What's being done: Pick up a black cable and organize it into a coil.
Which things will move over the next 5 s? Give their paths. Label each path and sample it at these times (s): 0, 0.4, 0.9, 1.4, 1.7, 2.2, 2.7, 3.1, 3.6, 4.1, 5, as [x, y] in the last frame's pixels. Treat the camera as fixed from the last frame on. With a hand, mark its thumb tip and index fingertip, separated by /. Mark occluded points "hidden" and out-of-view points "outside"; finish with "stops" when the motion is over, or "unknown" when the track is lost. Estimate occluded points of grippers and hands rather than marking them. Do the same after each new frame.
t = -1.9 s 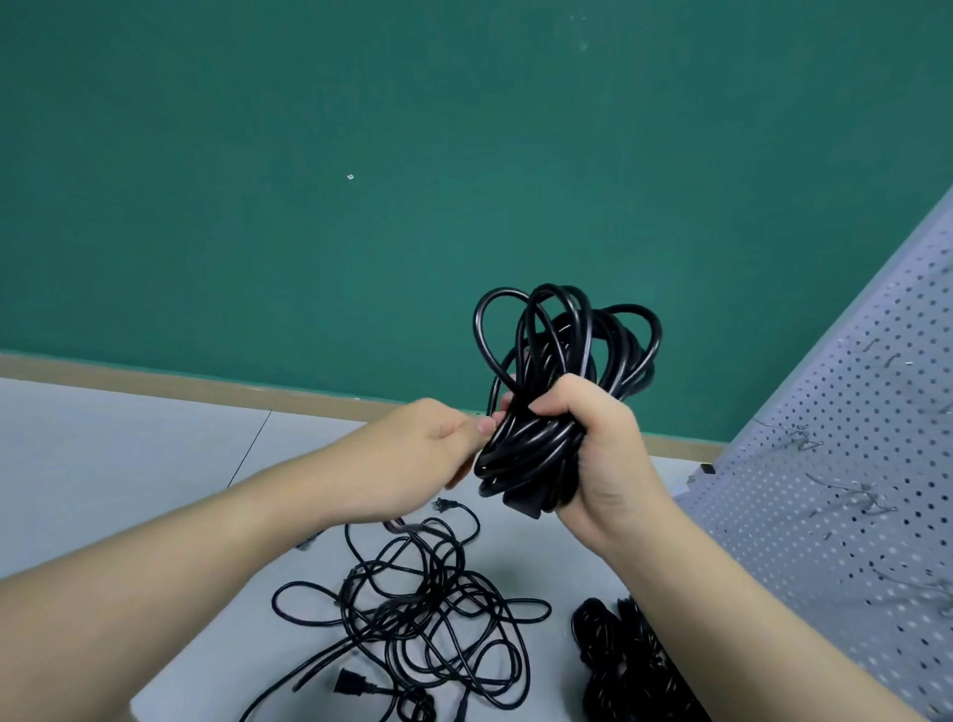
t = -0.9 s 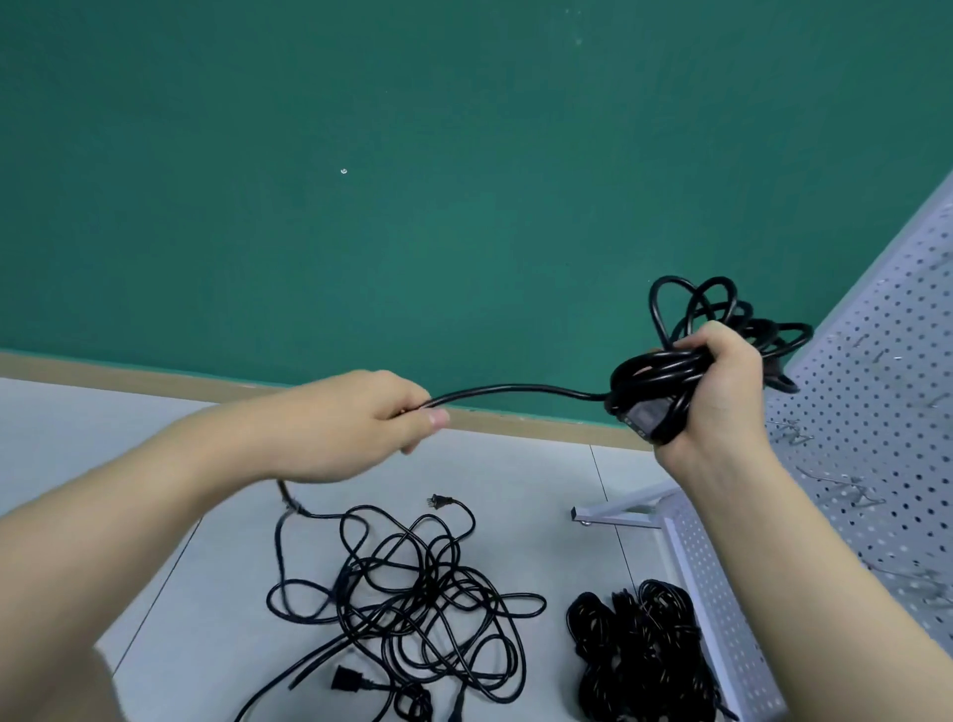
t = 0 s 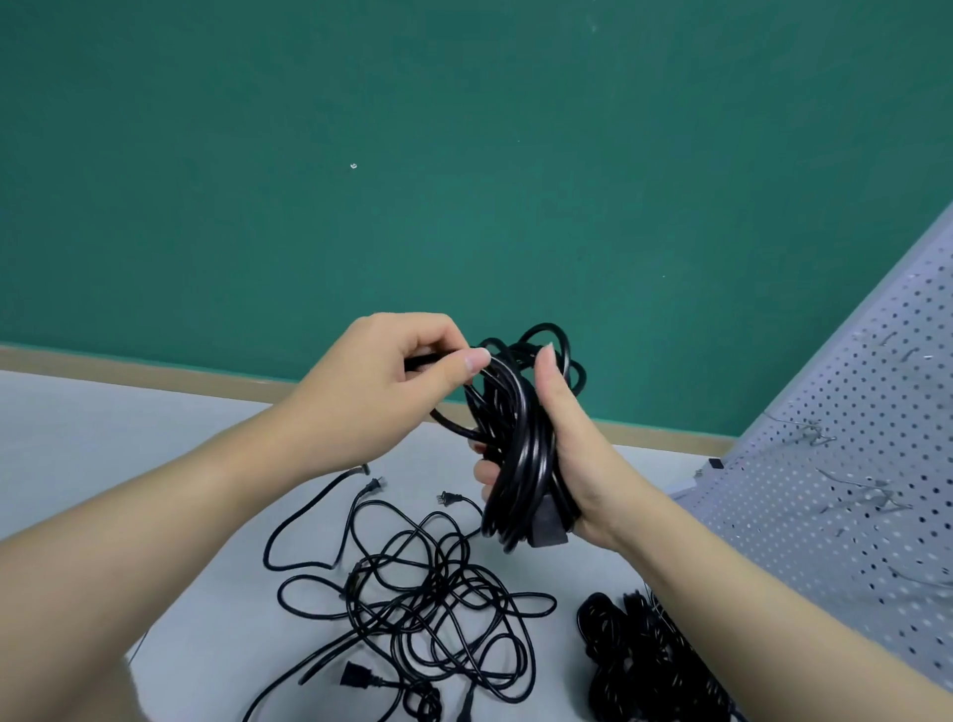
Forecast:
thick black power cable coil: [521, 432] [501, 486] [532, 435] [579, 387] [560, 405] [610, 367] [673, 350] [571, 406] [539, 444] [502, 488] [561, 412]
left hand: [484, 353]/[467, 389] [498, 394]/[446, 390] [478, 313]/[427, 366] [535, 415]/[517, 453] [565, 436]/[573, 472] [570, 393]/[567, 483] [541, 459]/[497, 486] [565, 476]/[498, 395] [518, 407]/[518, 366] [494, 407]/[450, 399] [483, 399]/[492, 434]
right hand: [529, 355]/[466, 412] [447, 516]/[445, 489] [534, 443]/[463, 421] [555, 389]/[514, 385] [541, 403]/[491, 409] [584, 365]/[552, 353] [633, 316]/[645, 347] [519, 372]/[530, 402] [492, 387]/[462, 408] [499, 529]/[449, 528] [569, 404]/[492, 400]

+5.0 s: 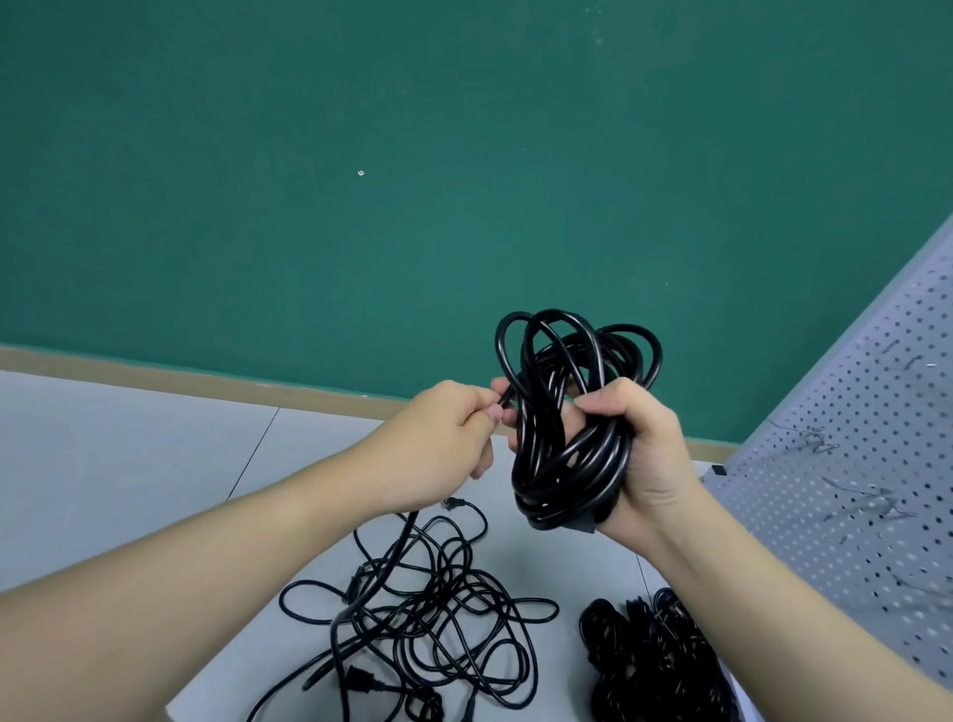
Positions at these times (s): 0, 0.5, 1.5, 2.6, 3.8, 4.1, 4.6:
thick black power cable coil: [566, 417] [690, 356] [547, 458] [523, 521] [493, 562] [494, 550] [524, 470]
left hand: [488, 404]/[497, 439] [536, 442]/[539, 501] [564, 492]/[471, 419] [535, 490]/[510, 362] [486, 548]/[456, 477] [470, 483]/[426, 451] [451, 455]/[431, 464]
right hand: [575, 410]/[498, 405] [689, 322]/[650, 322] [508, 412]/[482, 458] [506, 537]/[441, 531] [476, 637]/[458, 630] [492, 615]/[480, 609] [498, 551]/[502, 561]

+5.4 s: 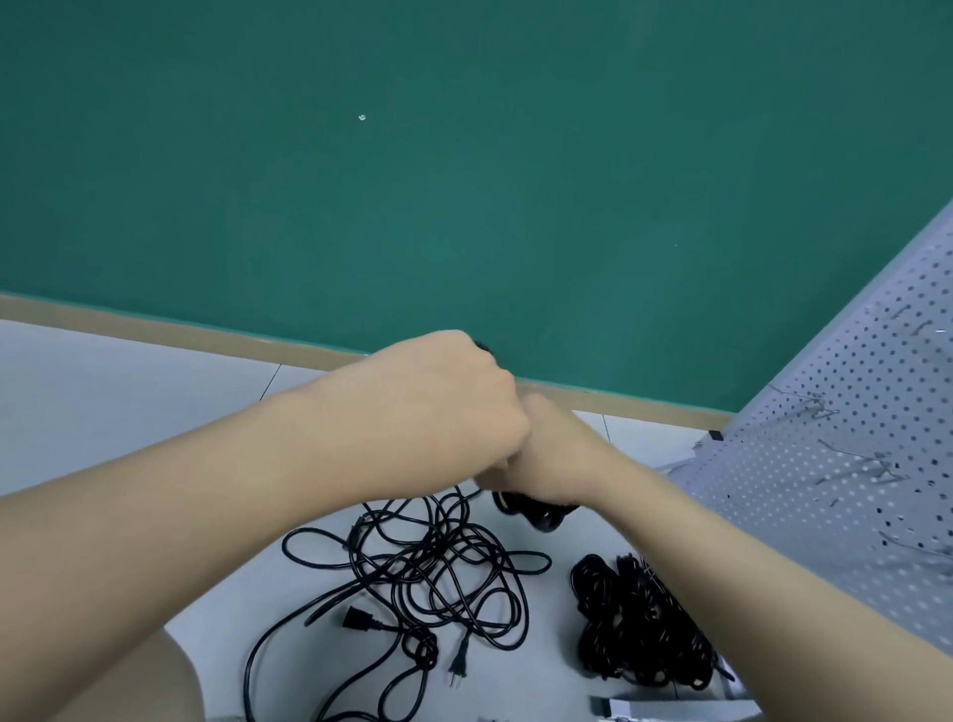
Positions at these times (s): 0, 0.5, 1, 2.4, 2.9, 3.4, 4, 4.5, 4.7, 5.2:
thick black power cable coil: [533, 506] [397, 501] [487, 447] [550, 418] [572, 405] [538, 387] [515, 366] [529, 400] [527, 402] [539, 415]
left hand: [501, 428]/[481, 435] [491, 437]/[417, 446] [433, 334]/[430, 365] [500, 345]/[494, 350] [524, 339]/[542, 323] [498, 307]/[496, 319] [498, 301]/[476, 284] [521, 330]/[512, 321] [516, 338]/[518, 363] [516, 345]/[513, 369]
right hand: [478, 477]/[500, 463] [406, 570]/[429, 542] [452, 513]/[434, 473] [529, 335]/[497, 387] unknown

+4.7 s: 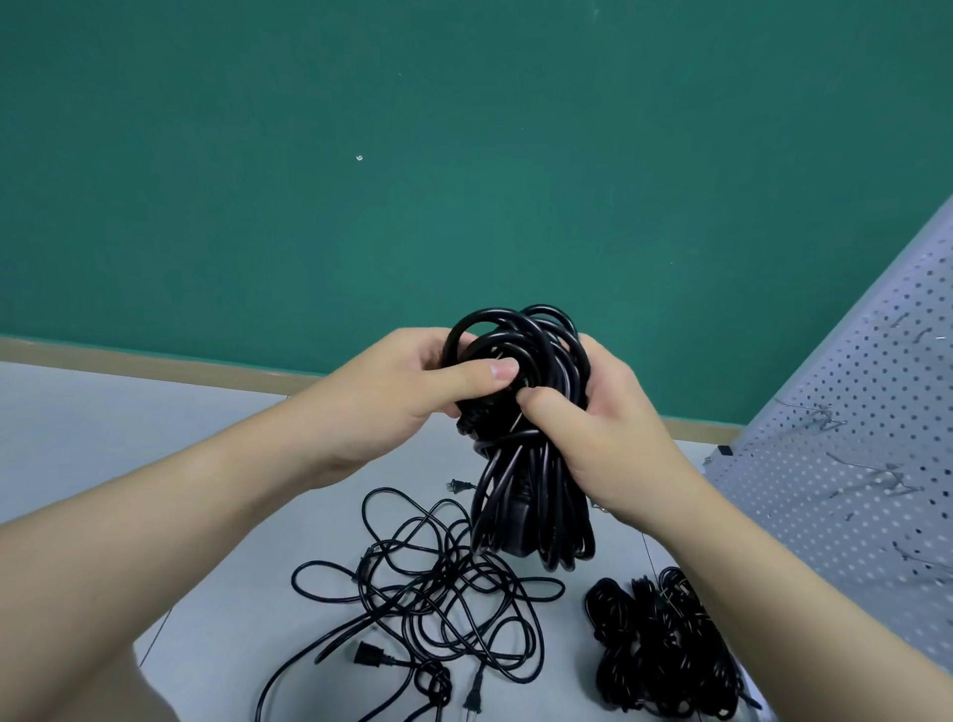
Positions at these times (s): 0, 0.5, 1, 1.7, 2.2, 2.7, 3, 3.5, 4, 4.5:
thick black power cable coil: [524, 432] [536, 444] [529, 436] [517, 435] [524, 447] [520, 437] [534, 420] [503, 409] [548, 407] [525, 393]
left hand: [509, 370]/[513, 393] [510, 376]/[509, 399] [528, 411]/[523, 375] [511, 409]/[522, 381] [536, 421]/[531, 361] [528, 394]/[542, 341] [530, 397]/[540, 378] [509, 368]/[512, 350] [513, 411]/[529, 366] [529, 382]/[528, 332]
right hand: [518, 390]/[514, 372] [527, 420]/[545, 408] [527, 411]/[519, 391] [516, 404]/[508, 388] [543, 430]/[530, 410] [533, 412]/[520, 362] [551, 378]/[531, 344] [516, 427]/[490, 348] [551, 383]/[541, 361] [542, 415]/[510, 331]

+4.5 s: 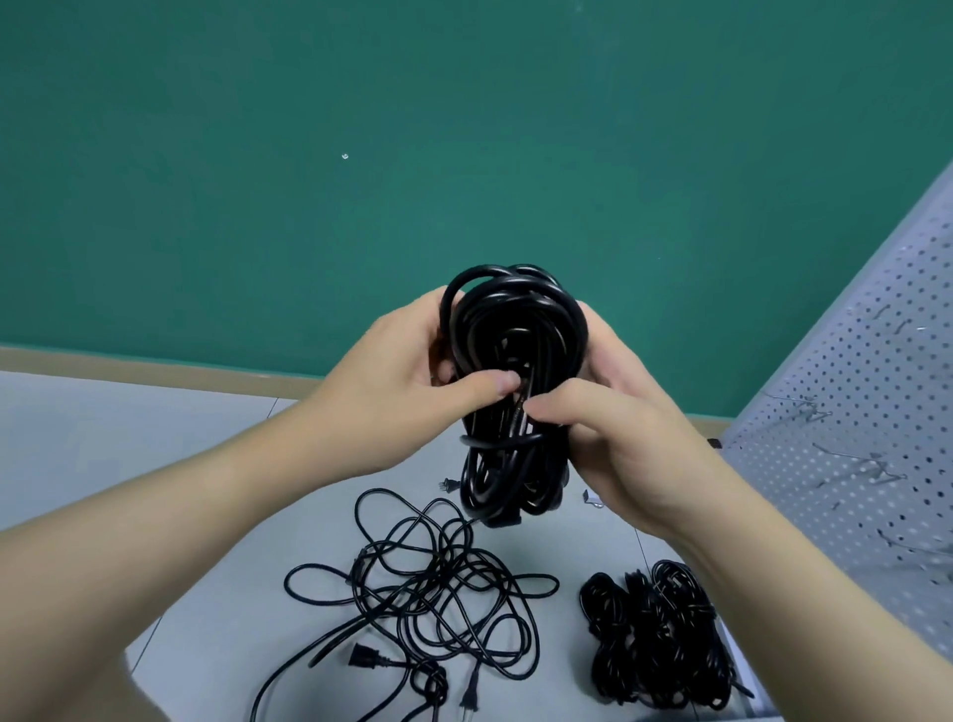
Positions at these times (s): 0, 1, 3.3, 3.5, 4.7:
thick black power cable coil: [514, 390] [522, 388] [486, 389] [475, 383] [628, 455]
left hand: [518, 378]/[515, 329] [505, 380]/[505, 339] [443, 359]/[477, 329] [464, 353]/[487, 340] [575, 416]/[604, 433]
right hand: [531, 411]/[498, 328] [559, 342]/[522, 321] [552, 383]/[629, 427] [546, 378]/[617, 436] [642, 408]/[633, 407]

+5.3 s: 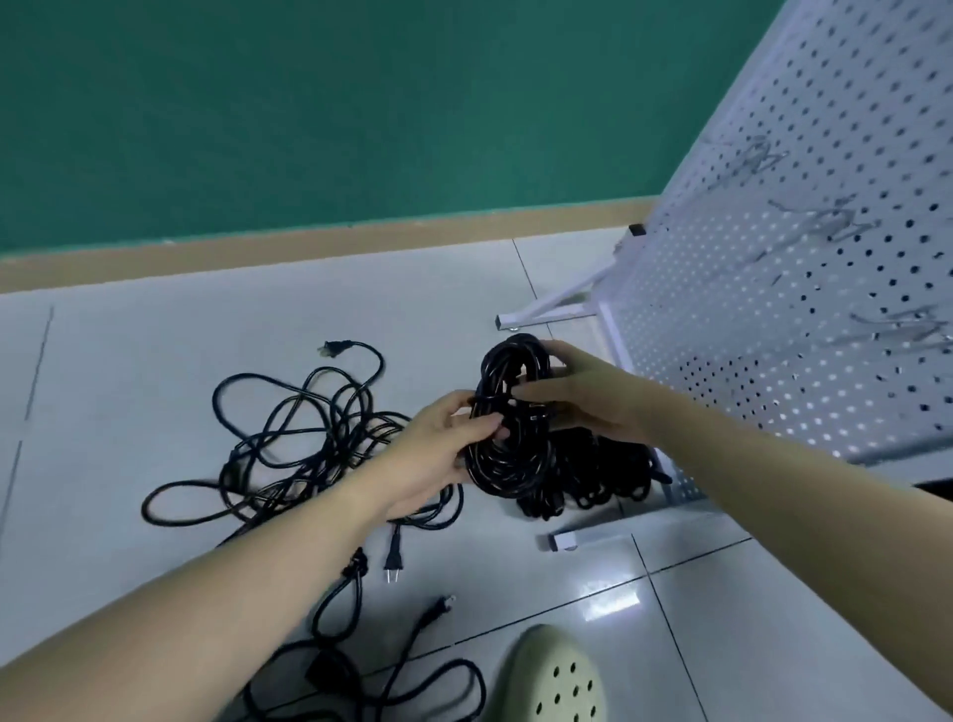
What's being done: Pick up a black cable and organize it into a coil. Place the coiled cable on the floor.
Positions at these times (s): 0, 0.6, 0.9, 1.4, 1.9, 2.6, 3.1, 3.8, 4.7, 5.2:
thick black power cable coil: [512, 414] [495, 365] [504, 350] [500, 358] stops
tangled black power cable: [320, 454] [320, 454] [320, 454] [320, 454] [335, 470] [341, 472] [325, 448] [78, 496] [152, 541] [248, 505]
left hand: [497, 419]/[498, 407] [482, 373]/[483, 362] [496, 357]/[488, 348] [484, 354]/[476, 368] [371, 426]/[358, 415] [356, 414]/[353, 412] [325, 374]/[326, 370] outside unknown
right hand: [515, 397]/[514, 357] [499, 354]/[503, 324] [503, 340]/[504, 313] [505, 340]/[517, 315] [428, 397]/[417, 382] [390, 399]/[375, 388] [356, 361]/[376, 377] outside/[10, 48] outside outside

